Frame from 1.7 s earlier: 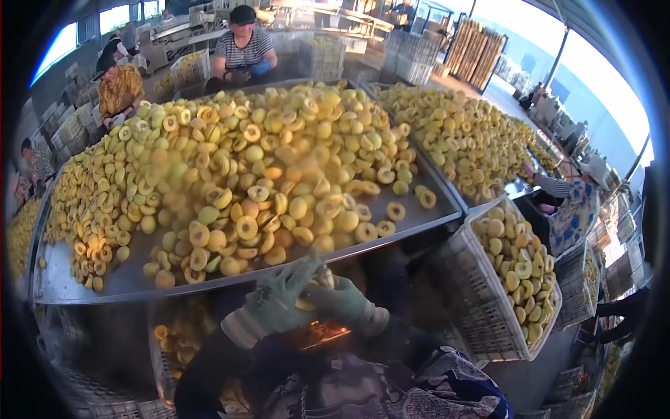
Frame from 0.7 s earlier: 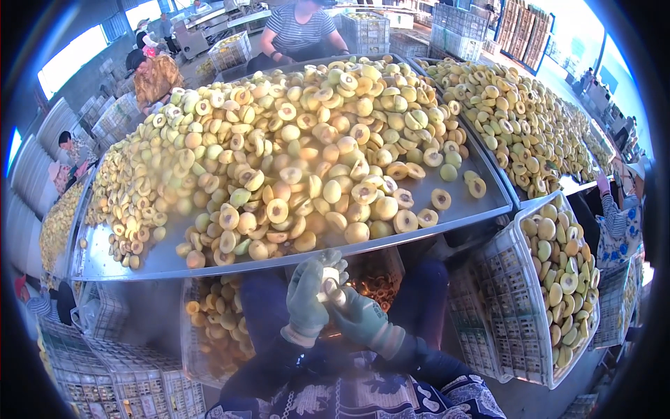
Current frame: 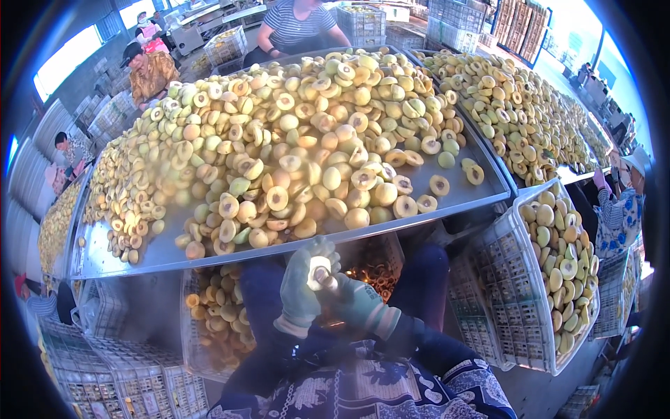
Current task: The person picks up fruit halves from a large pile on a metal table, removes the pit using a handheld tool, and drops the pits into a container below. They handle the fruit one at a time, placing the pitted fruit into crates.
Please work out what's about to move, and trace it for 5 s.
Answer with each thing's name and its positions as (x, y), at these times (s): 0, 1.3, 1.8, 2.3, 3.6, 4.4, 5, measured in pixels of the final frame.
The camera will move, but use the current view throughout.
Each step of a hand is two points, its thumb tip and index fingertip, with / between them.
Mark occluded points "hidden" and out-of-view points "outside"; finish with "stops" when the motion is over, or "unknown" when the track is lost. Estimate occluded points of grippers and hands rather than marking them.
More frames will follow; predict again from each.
metal pitting tool with pale handle: (328, 281) hidden (246, 415) outside (444, 283) (464, 317) (332, 271)
yellow peach half: (318, 272) (107, 226) (118, 198) (115, 235) (195, 229) (267, 229) (320, 259)
left hand: (299, 254)/(317, 245) (89, 204)/(109, 198) (103, 192)/(108, 181) (103, 227)/(103, 210) (182, 217)/(193, 205) (249, 210)/(271, 201) (296, 247)/(313, 228)
right hand: (321, 308)/(327, 290) (453, 321)/(452, 325) (253, 418)/(234, 416) outside (426, 294)/(424, 289) (446, 328)/(452, 316) (325, 275)/(321, 280)

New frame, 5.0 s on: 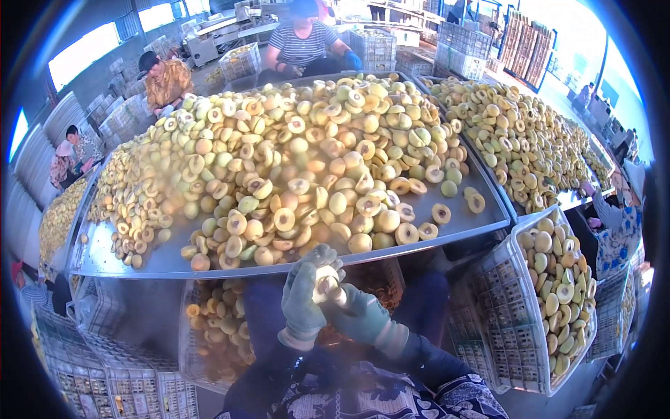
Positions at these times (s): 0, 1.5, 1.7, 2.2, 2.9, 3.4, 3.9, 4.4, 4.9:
metal pitting tool with pale handle: (335, 292) (342, 304) (340, 302) (329, 306) (328, 307) (327, 302) (331, 309) (336, 306) (339, 304)
yellow peach half: (325, 281) (328, 290) (334, 292) (325, 294) (325, 293) (324, 293) (327, 294) (334, 291) (337, 288)
left hand: (302, 268)/(319, 251) (315, 269)/(336, 264) (318, 271)/(341, 267) (312, 275)/(326, 270) (305, 272)/(322, 268) (310, 272)/(327, 269) (316, 274)/(329, 270) (329, 267)/(340, 267) (330, 267)/(339, 264)
right hand: (328, 296)/(324, 301) (331, 312)/(331, 318) (331, 309)/(331, 314) (316, 313)/(318, 310) (315, 316)/(317, 306) (317, 323)/(324, 303) (324, 323)/(319, 323) (330, 320)/(328, 322) (333, 318)/(329, 324)

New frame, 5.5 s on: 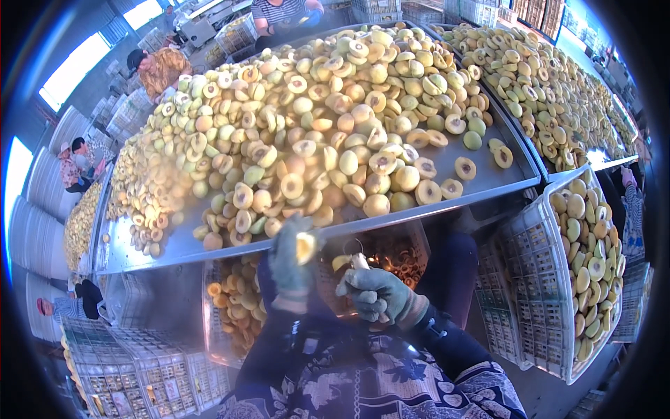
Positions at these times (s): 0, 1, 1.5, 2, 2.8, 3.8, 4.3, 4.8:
metal pitting tool with pale handle: (359, 261) (335, 256) (343, 267) (349, 278) (347, 278) (353, 257) (357, 249) (358, 262)
yellow peach half: hidden (304, 237) (334, 260) (340, 266) (344, 258) hidden hidden hidden
yellow peach half: hidden hidden hidden hidden hidden (290, 214) (344, 243) (351, 250)
left hand: (293, 233)/(294, 220) (293, 231)/(300, 213) (315, 243)/(329, 227) (332, 243)/(344, 240) (327, 236)/(340, 232) (304, 215)/(288, 210) (324, 228)/(347, 216) (344, 240)/(356, 227)
right hand: (354, 277)/(338, 291) (334, 271)/(327, 263) (334, 282)/(339, 271) (349, 285)/(351, 284) (347, 294)/(343, 307) (346, 270)/(343, 271) (343, 264)/(336, 252) (352, 272)/(344, 264)

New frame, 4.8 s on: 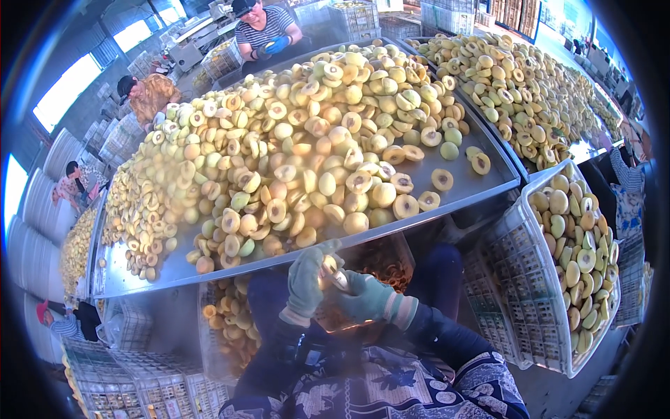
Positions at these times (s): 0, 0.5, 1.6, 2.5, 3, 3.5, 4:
metal pitting tool with pale handle: (337, 278) (342, 281) (324, 282) (318, 274) (326, 270) (323, 284) (338, 275)
yellow peach half: (329, 266) (334, 269) (290, 269) hidden hidden hidden hidden
yellow peach half: hidden hidden hidden (263, 247) (311, 255) (313, 266) (278, 266)
left hand: (320, 257)/(332, 245) (316, 255)/(335, 249) (282, 252)/(290, 247) (260, 241)/(258, 240) (290, 245)/(309, 234) (295, 251)/(311, 242) (262, 252)/(275, 245)
right hand: (331, 287)/(325, 280) (338, 287)/(333, 292) (335, 293)/(325, 304) (312, 290)/(312, 291) (326, 288)/(328, 270) (321, 302)/(319, 305) (342, 292)/(336, 305)

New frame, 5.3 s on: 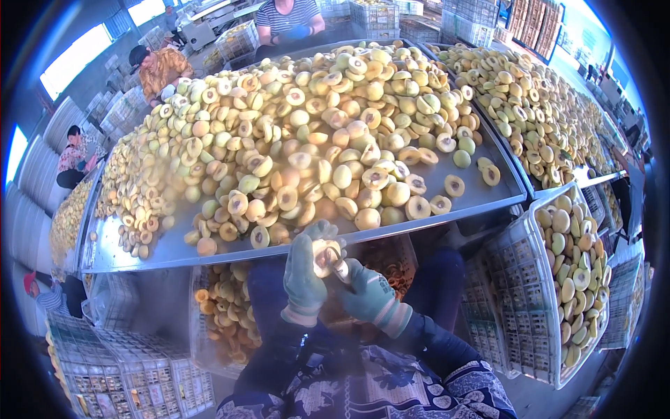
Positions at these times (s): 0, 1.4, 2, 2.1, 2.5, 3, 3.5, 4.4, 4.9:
metal pitting tool with pale handle: (339, 267) (344, 284) (352, 275) (362, 270) (349, 270) (334, 258) (336, 267) (339, 280) (339, 286)
yellow peach half: (325, 257) (339, 267) (248, 256) hidden hidden hidden hidden hidden hidden
yellow peach half: (260, 238) (260, 238) (260, 238) (260, 238) (268, 237) (322, 242) (328, 251) (338, 263) (340, 265)
left hand: (301, 239)/(323, 227) (327, 242)/(342, 244) (236, 237)/(244, 236) (226, 245)/(225, 245) (272, 235)/(259, 237) (302, 228)/(318, 216) (311, 242)/(324, 228) (322, 242)/(339, 237) (324, 237)/(346, 238)
right hand: (329, 287)/(334, 273) (346, 299)/(336, 313) (360, 294)/(350, 304) (356, 281)/(350, 287) (338, 284)/(339, 286) (326, 271)/(323, 269) (327, 288)/(328, 278) (331, 284)/(322, 289) (339, 304)/(332, 318)

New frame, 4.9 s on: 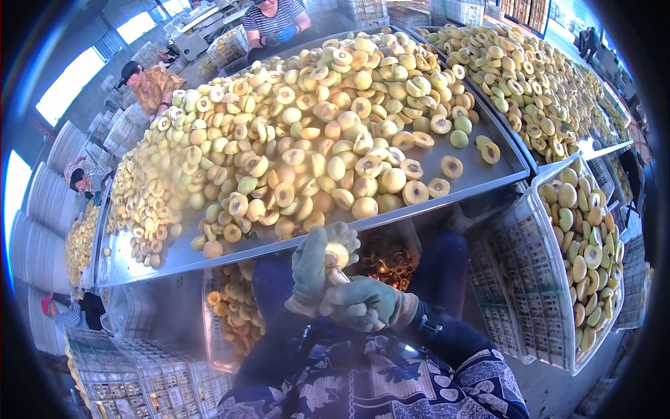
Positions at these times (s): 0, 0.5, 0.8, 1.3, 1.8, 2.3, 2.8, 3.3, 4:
metal pitting tool with pale handle: (336, 277) (356, 263) (349, 273) (334, 251) (336, 257) (331, 268) (335, 269) (354, 270) (324, 243)
yellow peach half: hidden hidden (262, 231) (290, 234) (322, 247) (323, 255) (334, 248) hidden hidden
left hand: (318, 229)/(342, 229) (242, 248)/(242, 249) (271, 226)/(258, 223) (289, 235)/(272, 218) (306, 229)/(322, 221) (308, 238)/(324, 231) (318, 234)/(326, 221) (234, 231)/(227, 231) (304, 235)/(291, 212)
right hand: (336, 295)/(331, 309) (348, 279)/(345, 292) (342, 297)/(342, 299) (323, 266)/(320, 267) (327, 270)/(329, 261) (326, 282)/(325, 277) (341, 284)/(337, 300) (354, 304)/(346, 296) (324, 249)/(316, 246)

